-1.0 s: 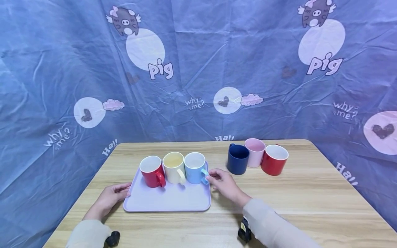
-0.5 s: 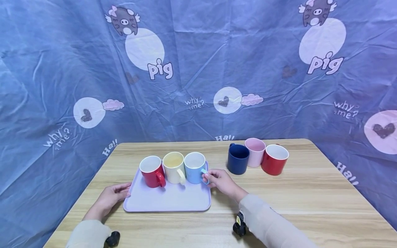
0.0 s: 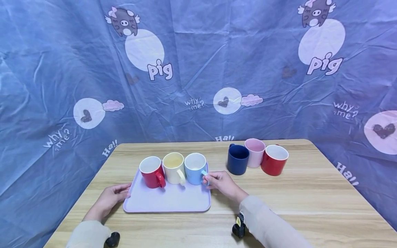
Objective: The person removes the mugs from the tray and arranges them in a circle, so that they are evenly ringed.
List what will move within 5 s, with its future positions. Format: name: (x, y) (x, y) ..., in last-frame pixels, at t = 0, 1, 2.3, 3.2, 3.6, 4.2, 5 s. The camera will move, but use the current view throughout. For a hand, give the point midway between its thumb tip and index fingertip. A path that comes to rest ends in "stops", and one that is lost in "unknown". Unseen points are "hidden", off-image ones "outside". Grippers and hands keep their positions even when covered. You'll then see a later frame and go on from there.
light blue mug: (195, 169) (216, 172) (263, 182) (280, 180) (283, 178) (285, 177) (286, 177)
right hand: (208, 180) (233, 184) (286, 197) (304, 194) (308, 193) (311, 191) (312, 181)

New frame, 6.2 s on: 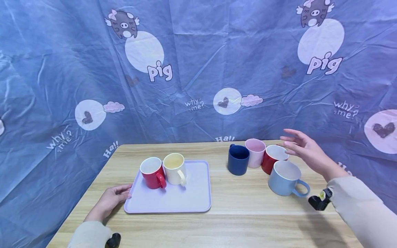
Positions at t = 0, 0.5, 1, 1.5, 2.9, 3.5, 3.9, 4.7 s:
cream yellow mug: (174, 169) (174, 169) (174, 169) (174, 169) (174, 168) (174, 169) (173, 168) (190, 174)
right hand: (291, 138) (258, 138) (232, 150) (211, 166) (180, 180) (180, 180) (180, 180) (202, 188)

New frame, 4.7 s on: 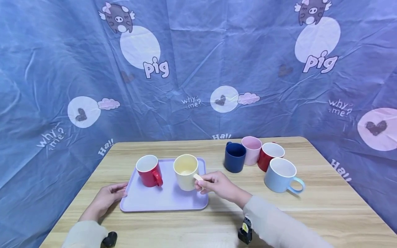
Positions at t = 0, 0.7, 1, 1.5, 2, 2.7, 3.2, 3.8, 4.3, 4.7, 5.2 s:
cream yellow mug: (187, 172) (215, 180) (225, 180) (242, 182) (253, 184) (261, 183) stops
right hand: (199, 186) (233, 194) (244, 196) (262, 199) (273, 201) (280, 200) (282, 201) (283, 199) (290, 190) (288, 174) (267, 158)

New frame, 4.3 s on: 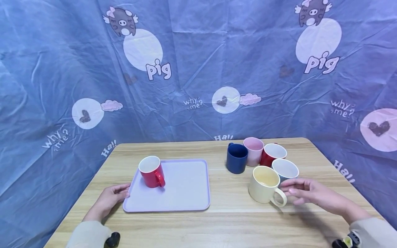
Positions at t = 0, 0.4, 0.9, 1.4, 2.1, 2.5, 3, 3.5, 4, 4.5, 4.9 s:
right hand: (292, 190) (290, 175) (268, 159) (237, 158) (199, 171) (187, 176) (174, 178) (165, 180) (159, 184) (159, 185) (164, 182)

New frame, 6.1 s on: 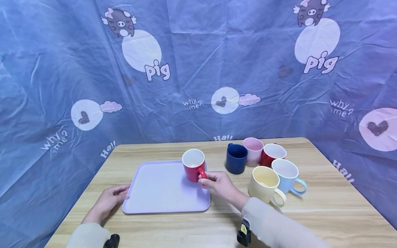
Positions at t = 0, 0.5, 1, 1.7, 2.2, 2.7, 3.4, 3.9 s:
red mug with white interior: (194, 165) (211, 168) (224, 173) (235, 175) (239, 176) stops
right hand: (202, 181) (219, 186) (231, 191) (240, 193) (243, 192) (244, 193) (247, 192) (250, 179)

